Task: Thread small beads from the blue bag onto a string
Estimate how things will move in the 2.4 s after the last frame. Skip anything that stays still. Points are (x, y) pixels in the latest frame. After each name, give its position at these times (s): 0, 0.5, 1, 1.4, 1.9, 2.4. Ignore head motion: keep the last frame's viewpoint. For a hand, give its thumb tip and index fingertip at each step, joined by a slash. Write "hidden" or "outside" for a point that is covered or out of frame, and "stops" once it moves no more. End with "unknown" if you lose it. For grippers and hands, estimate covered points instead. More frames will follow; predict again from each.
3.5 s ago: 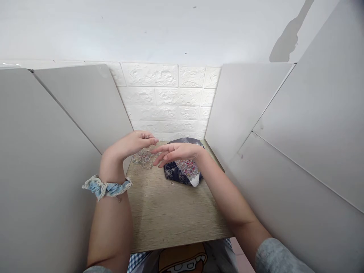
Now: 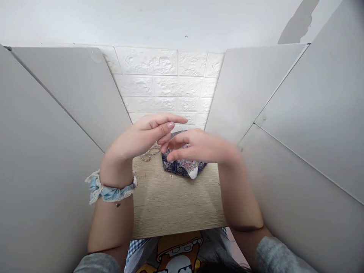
clear beading string: (162, 144) hidden hidden hidden hidden (185, 134)
left hand: (176, 125)/(185, 122) (146, 121)/(150, 124) (120, 95)/(154, 123) (159, 104)/(183, 119) (147, 126)/(160, 116) (187, 156)/(185, 161)
right hand: (168, 156)/(173, 156) (324, 60)/(298, 88) (268, 82)/(239, 87) (147, 171)/(151, 158) (159, 193)/(162, 193) (193, 117)/(193, 115)

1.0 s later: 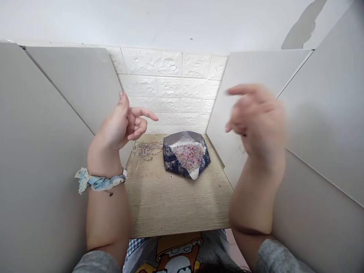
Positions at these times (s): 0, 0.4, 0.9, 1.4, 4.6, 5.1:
clear beading string: hidden hidden hidden (188, 134) hidden (293, 231)
left hand: (127, 94)/(158, 122) (166, 104)/(187, 120) (152, 126)/(165, 116) (189, 156)/(187, 161) unknown
right hand: (274, 86)/(244, 90) (151, 169)/(154, 157) (160, 192)/(163, 192) (196, 118)/(196, 116) unknown

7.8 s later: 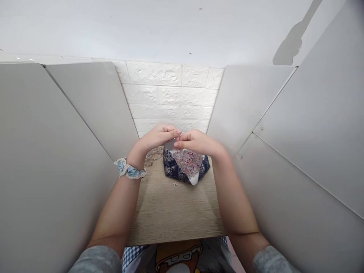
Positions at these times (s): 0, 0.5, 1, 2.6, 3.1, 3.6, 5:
clear beading string: (179, 136) (172, 132) (169, 129) hidden (200, 146) (195, 137) (183, 153)
left hand: (183, 131)/(177, 142) (173, 131)/(172, 137) (169, 127)/(169, 133) (209, 151)/(214, 155) (198, 146)/(202, 148) (197, 136)/(194, 140) (182, 157)/(182, 160)

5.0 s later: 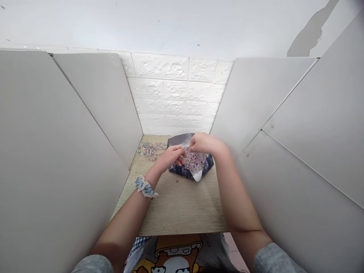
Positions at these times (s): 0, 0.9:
left hand: (185, 152)/(186, 156) (184, 145)/(180, 156)
right hand: (193, 151)/(194, 154) (189, 153)/(185, 155)

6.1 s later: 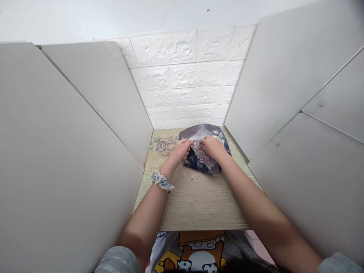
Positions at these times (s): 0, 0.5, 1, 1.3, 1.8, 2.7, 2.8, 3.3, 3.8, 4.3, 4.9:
left hand: (193, 143)/(191, 146) (197, 140)/(197, 144) (197, 140)/(199, 144) (198, 140)/(199, 145) (198, 139)/(198, 145) (197, 140)/(196, 146) (198, 140)/(197, 146) (197, 141)/(195, 147) stops
right hand: (202, 144)/(201, 146) (200, 138)/(199, 139) stops

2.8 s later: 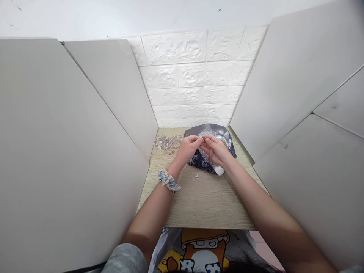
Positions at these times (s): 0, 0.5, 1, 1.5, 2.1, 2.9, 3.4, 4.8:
right hand: (205, 139)/(204, 138) (204, 140)/(204, 138) (203, 140)/(203, 139) (204, 140)/(203, 139) (204, 140)/(203, 139) (203, 141)/(202, 141) (205, 139)/(202, 141) (206, 147)/(205, 149)

